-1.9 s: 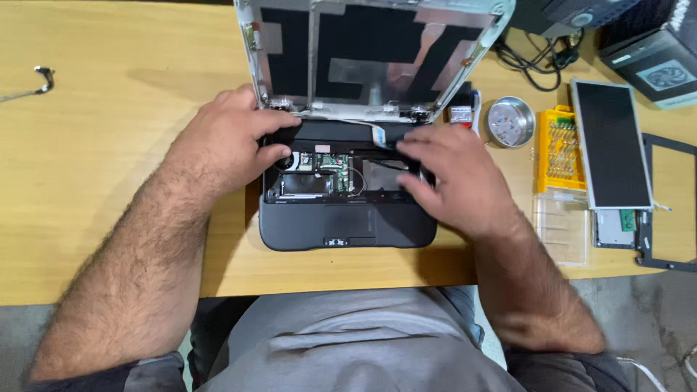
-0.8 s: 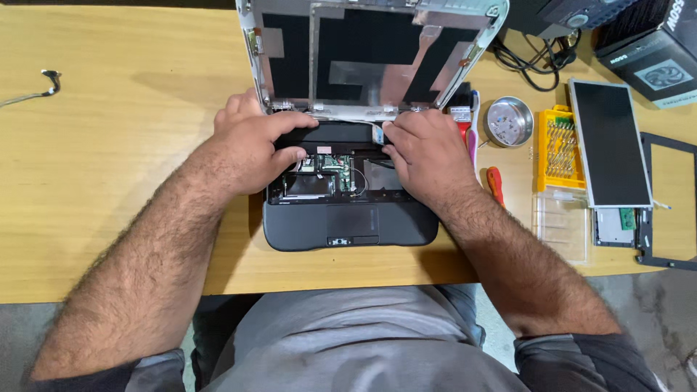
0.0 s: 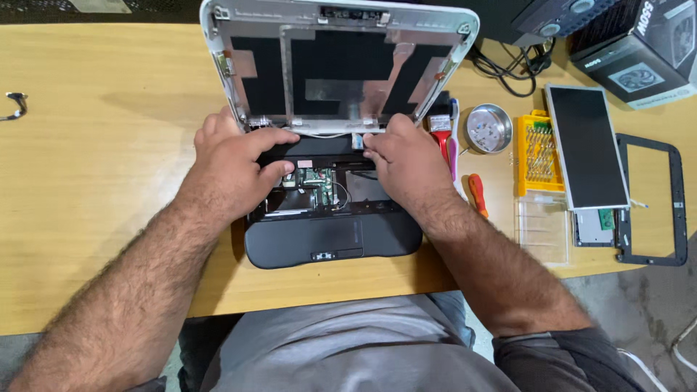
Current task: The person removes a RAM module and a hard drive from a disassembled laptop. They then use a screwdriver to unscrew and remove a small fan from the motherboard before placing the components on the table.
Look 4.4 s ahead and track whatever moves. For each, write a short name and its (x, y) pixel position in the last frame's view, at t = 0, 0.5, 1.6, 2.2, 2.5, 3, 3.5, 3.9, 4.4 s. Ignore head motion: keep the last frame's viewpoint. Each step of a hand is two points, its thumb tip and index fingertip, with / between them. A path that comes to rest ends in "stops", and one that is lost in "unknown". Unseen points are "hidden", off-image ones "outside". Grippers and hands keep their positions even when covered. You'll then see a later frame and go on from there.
left hand: (290, 166)/(293, 137) (294, 165)/(292, 140) (303, 184)/(289, 138) (282, 271)/(284, 246) (279, 270)/(281, 257) (271, 268)/(272, 257) (267, 256)/(262, 264) (269, 268)/(263, 275) (226, 182)/(206, 131)
right hand: (368, 150)/(368, 146) (365, 149)/(368, 147) (339, 234)/(348, 210) (371, 276)/(379, 249) (395, 257)/(389, 237) (401, 250)/(400, 235) (416, 239)/(417, 234) (412, 259)/(415, 248) (407, 225)/(414, 188)

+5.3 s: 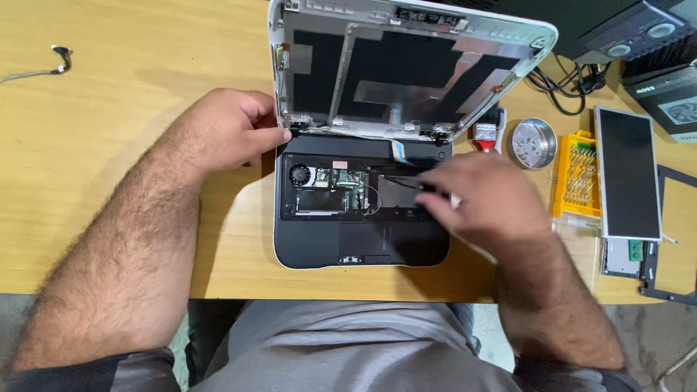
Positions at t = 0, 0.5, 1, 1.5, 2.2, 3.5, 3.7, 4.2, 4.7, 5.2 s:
thin white antenna wire: (379, 198) (372, 202) (365, 199) (369, 201) (360, 185) hidden hidden hidden hidden hidden
left hand: (291, 138)/(279, 143) (285, 142)/(264, 139) (288, 141)/(269, 133) (289, 143)/(258, 137) (292, 175)/(290, 113) (304, 194)/(261, 136) (309, 201)/(294, 181) (322, 202)/(314, 184) (320, 197)/(315, 184) (307, 204)/(310, 191)
right hand: (422, 199)/(420, 181) (376, 208)/(365, 189) (369, 208)/(361, 207) (381, 208)/(369, 209) (369, 221)/(365, 200) (336, 235)/(339, 193) (336, 220)/(340, 185) (342, 203)/(349, 187) (344, 196)/(349, 186) (345, 197)/(342, 191)

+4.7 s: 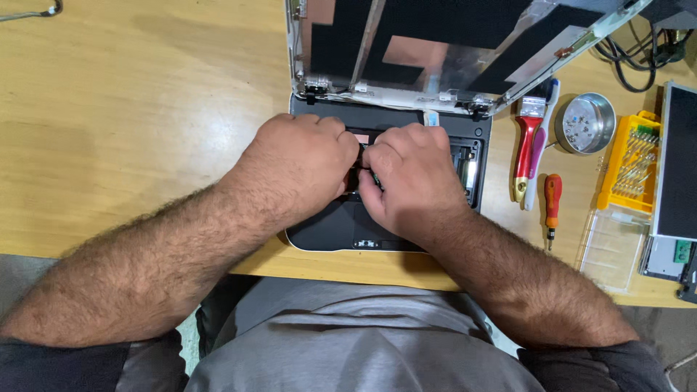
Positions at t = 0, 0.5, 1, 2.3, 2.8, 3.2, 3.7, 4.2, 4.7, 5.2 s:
green RAM module: (682, 252) (682, 252) (682, 252) (682, 252) outside outside (600, 212) (395, 153) (372, 170) (345, 183)
left hand: (338, 173)/(333, 158) (324, 181)/(328, 166) (268, 127)/(274, 130) (277, 55)/(280, 38) (289, 78)/(287, 72) (294, 95)/(296, 87) (333, 119)/(328, 109) (370, 161)/(375, 159) (362, 173)/(370, 166) (324, 179)/(336, 181)
right hand: (365, 174)/(372, 163) (367, 175)/(364, 168) (371, 174)/(368, 175) outside outside outside (632, 218)/(647, 200) (418, 163)/(421, 118) (398, 173)/(395, 182) (370, 186)/(357, 173)

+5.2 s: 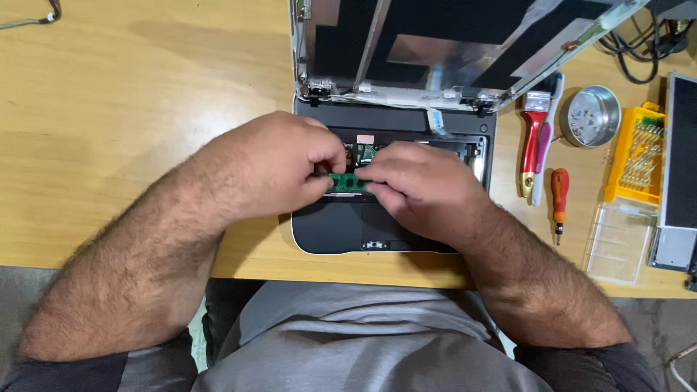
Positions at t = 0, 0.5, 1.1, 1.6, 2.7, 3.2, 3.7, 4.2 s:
left hand: (323, 180)/(335, 181) (326, 172)/(335, 177) (332, 205)/(335, 177) (308, 245)/(328, 180) (298, 234)/(302, 204) (284, 194)/(289, 169) (296, 204)/(320, 177) (302, 208)/(320, 186)
right hand: (370, 186)/(356, 172) (370, 176)/(358, 170) (359, 202)/(353, 173) (362, 263)/(362, 174) (357, 260)/(356, 172) (356, 260)/(345, 177) (374, 211)/(383, 168) (362, 246)/(363, 184)

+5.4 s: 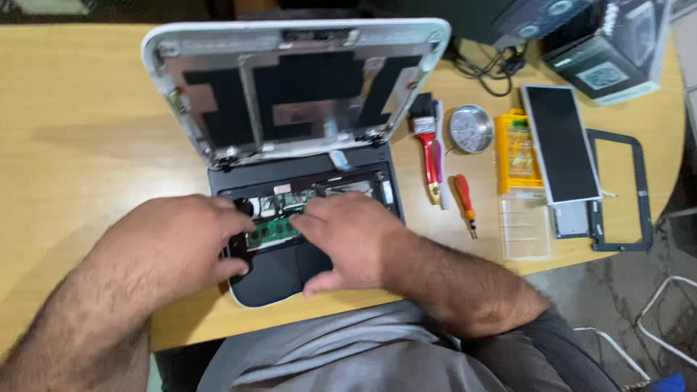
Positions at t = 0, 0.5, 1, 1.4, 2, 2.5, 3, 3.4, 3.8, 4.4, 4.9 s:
thin white antenna wire: hidden hidden hidden hidden (329, 220) (321, 217) (314, 204) (311, 201) (315, 193) (307, 207) (311, 202)
left hand: (237, 273)/(243, 241) (248, 278)/(250, 237) (246, 292)/(248, 251) (247, 285)/(244, 251) (239, 212)/(235, 212) (231, 212)/(237, 197) (282, 224)/(289, 206) (284, 223)/(282, 208) (284, 222)/(280, 210) (299, 215)/(306, 187) (284, 205)/(285, 203)
right hand: (309, 293)/(294, 219) (310, 297)/(299, 219) (312, 297)/(301, 223) (312, 297)/(301, 222) (340, 189)/(336, 181) (324, 215)/(322, 209) (325, 210)/(316, 196) (325, 200)/(317, 195) (333, 191)/(326, 186) (316, 213)/(308, 216) (324, 204)/(318, 202)

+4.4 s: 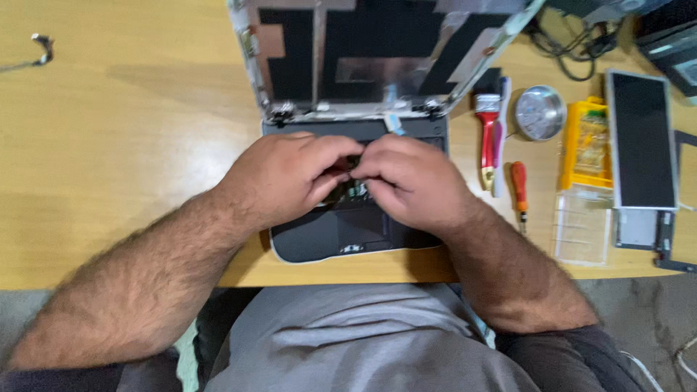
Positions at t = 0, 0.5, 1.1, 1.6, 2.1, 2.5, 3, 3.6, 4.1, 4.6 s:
thin white antenna wire: (354, 170) (357, 166) (352, 169) (354, 170) (357, 167) (365, 172) (375, 178) stops
left hand: (344, 177)/(356, 150) (330, 167)/(331, 164) (327, 164)/(325, 172) (332, 167)/(323, 173) (331, 163)/(322, 167) (342, 164)/(330, 164) (337, 166)/(322, 163) (233, 60)/(233, 70) (226, 51)/(231, 64) (225, 53)/(224, 65)
right hand: (362, 178)/(354, 179) (370, 170)/(364, 167) (370, 169)/(362, 170) (372, 166)/(365, 169) (370, 171)/(368, 170) (372, 171)/(369, 169) (389, 153)/(384, 149) (603, 164)/(599, 147) (452, 250)/(447, 245) (449, 250)/(451, 249)

